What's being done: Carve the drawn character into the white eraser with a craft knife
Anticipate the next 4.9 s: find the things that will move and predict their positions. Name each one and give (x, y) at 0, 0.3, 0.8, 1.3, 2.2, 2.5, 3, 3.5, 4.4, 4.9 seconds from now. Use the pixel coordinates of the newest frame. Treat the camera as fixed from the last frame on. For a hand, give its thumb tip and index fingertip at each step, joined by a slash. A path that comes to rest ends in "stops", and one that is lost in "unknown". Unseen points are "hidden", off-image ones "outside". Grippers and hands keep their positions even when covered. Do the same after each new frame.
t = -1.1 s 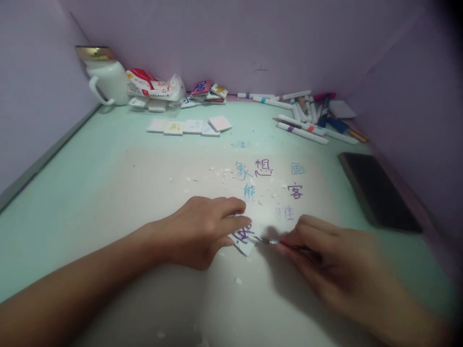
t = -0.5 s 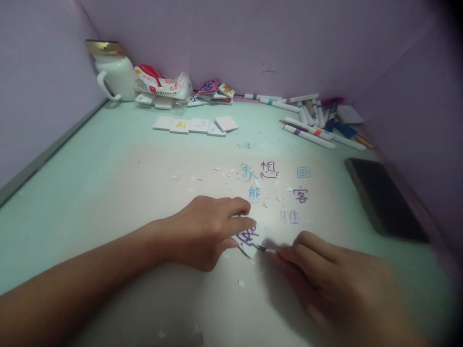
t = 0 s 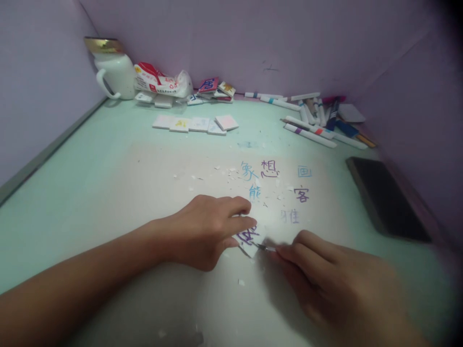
silver craft knife: (272, 249) (272, 249) (276, 252) (290, 250) (288, 246) (287, 246) (277, 244) (269, 243) (274, 250) (278, 258)
right hand: (287, 251)/(287, 265) (288, 254)/(289, 273) (293, 257)/(291, 274) (283, 248)/(286, 257) (280, 244)/(285, 253) (279, 245)/(285, 254) (276, 244)/(284, 256) (281, 247)/(284, 258) (283, 251)/(289, 263) (283, 256)/(297, 264)

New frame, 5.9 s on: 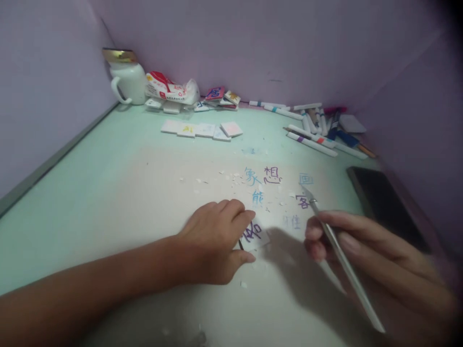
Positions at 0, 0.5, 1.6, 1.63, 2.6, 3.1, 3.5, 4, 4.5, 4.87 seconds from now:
white eraser with purple character: (253, 234) (252, 232) (253, 232) (253, 232) (253, 232) (253, 231) (254, 232) (253, 232) (254, 232) (250, 223)
silver craft knife: (341, 258) (337, 258) (329, 263) (329, 262) (329, 256) (327, 257) (324, 255) (321, 251) (331, 248) (316, 262)
left hand: (248, 253)/(253, 217) (245, 244)/(254, 216) (247, 249)/(247, 222) (247, 249)/(247, 222) (247, 249)/(246, 224) (244, 247)/(246, 225) (244, 247)/(246, 225) (243, 244)/(246, 226) (242, 244)/(245, 223) (251, 243)/(243, 212)
right hand: (337, 238)/(321, 225) (298, 249)/(289, 247) (287, 250)/(278, 258) (288, 249)/(278, 257) (290, 246)/(280, 256) (283, 247)/(277, 250) (279, 249)/(271, 252) (279, 244)/(275, 252) (291, 240)/(285, 249) (296, 246)/(286, 223)

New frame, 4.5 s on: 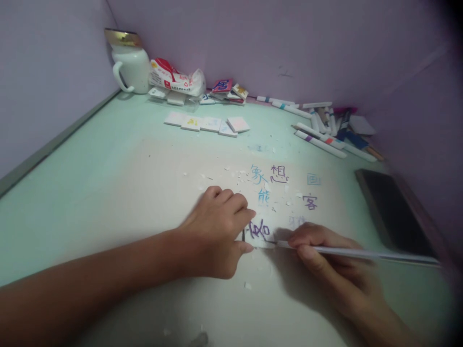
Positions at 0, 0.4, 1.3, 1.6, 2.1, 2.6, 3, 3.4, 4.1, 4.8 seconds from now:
white eraser with purple character: (259, 231) (256, 223) (251, 223) stops
silver craft knife: (344, 253) (327, 266) (288, 228) (283, 230) (284, 230) (282, 229) (281, 227) (280, 231) (274, 229) (272, 229)
left hand: (246, 243)/(250, 222) (257, 243)/(249, 210) (252, 237)/(250, 208) (251, 233)/(251, 208) stops
right hand: (300, 242)/(293, 251) (305, 249)/(296, 224) (296, 233)/(286, 231) (294, 232)/(285, 235) (287, 232)/(286, 234) (284, 227)/(284, 234) (284, 227)/(282, 231) (283, 231)/(281, 233) (284, 234)/(273, 230) (288, 237)/(273, 231)

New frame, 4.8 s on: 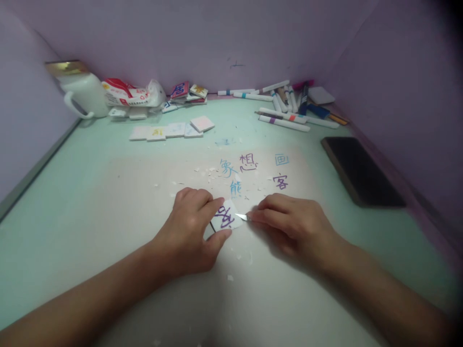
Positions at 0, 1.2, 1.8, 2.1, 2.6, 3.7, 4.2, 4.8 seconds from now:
silver craft knife: (249, 218) (251, 215) (250, 217) (251, 218) (253, 221) (255, 220) (259, 213) (252, 213)
left hand: (226, 224)/(225, 202) (225, 224)/(226, 205) (227, 223)/(227, 204) (227, 225)/(227, 204) (227, 224)/(226, 203) (229, 225)/(226, 205) (235, 237)/(228, 203) (236, 234)/(227, 208)
right hand: (264, 221)/(249, 220) (258, 214)/(253, 213) (259, 215)/(257, 220) (259, 216)/(259, 223) (259, 219)/(257, 225) (261, 220)/(258, 224) (263, 212)/(258, 215) (259, 213)/(256, 215)

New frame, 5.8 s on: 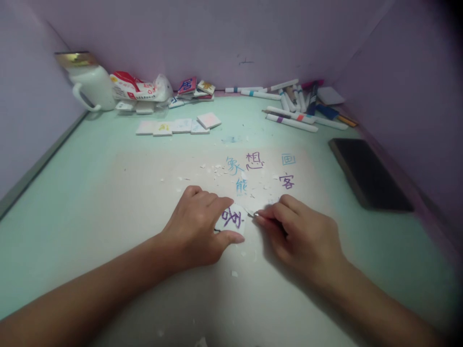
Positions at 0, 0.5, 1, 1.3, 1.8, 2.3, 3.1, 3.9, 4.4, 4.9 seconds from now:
silver craft knife: (257, 215) (255, 212) (253, 216) (253, 213) (254, 212) (262, 205) (256, 212) (257, 217) (258, 220) (281, 204)
left hand: (241, 232)/(231, 206) (241, 231)/(232, 207) (241, 232)/(231, 207) (240, 232)/(231, 208) (240, 232)/(230, 207) (236, 230)/(236, 204) (235, 226)/(234, 200) (234, 226)/(238, 200) (232, 226)/(241, 200) (226, 223)/(239, 192)
right hand: (263, 216)/(263, 219) (262, 213)/(261, 215) (263, 217)/(261, 220) (262, 214)/(260, 217) (261, 214)/(259, 217) (268, 209)/(264, 209) (264, 212)/(260, 214) (269, 216)/(268, 225) (273, 220)/(270, 229) (284, 207)/(289, 210)

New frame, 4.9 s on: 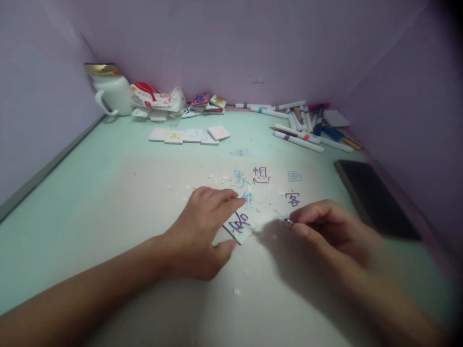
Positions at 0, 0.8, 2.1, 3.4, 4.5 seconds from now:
white eraser with purple character: (239, 225) (239, 233) (241, 235) stops
silver craft knife: (289, 222) (336, 250) (338, 253) (308, 281) (314, 267)
left hand: (231, 235)/(246, 206) (233, 249)/(237, 218) (233, 251)/(238, 224) (234, 253)/(239, 224) (237, 255)/(239, 223)
right hand: (291, 225)/(296, 229) (293, 234)/(281, 220) (306, 239)/(291, 240) (255, 261)/(250, 261) (266, 255)/(258, 261)

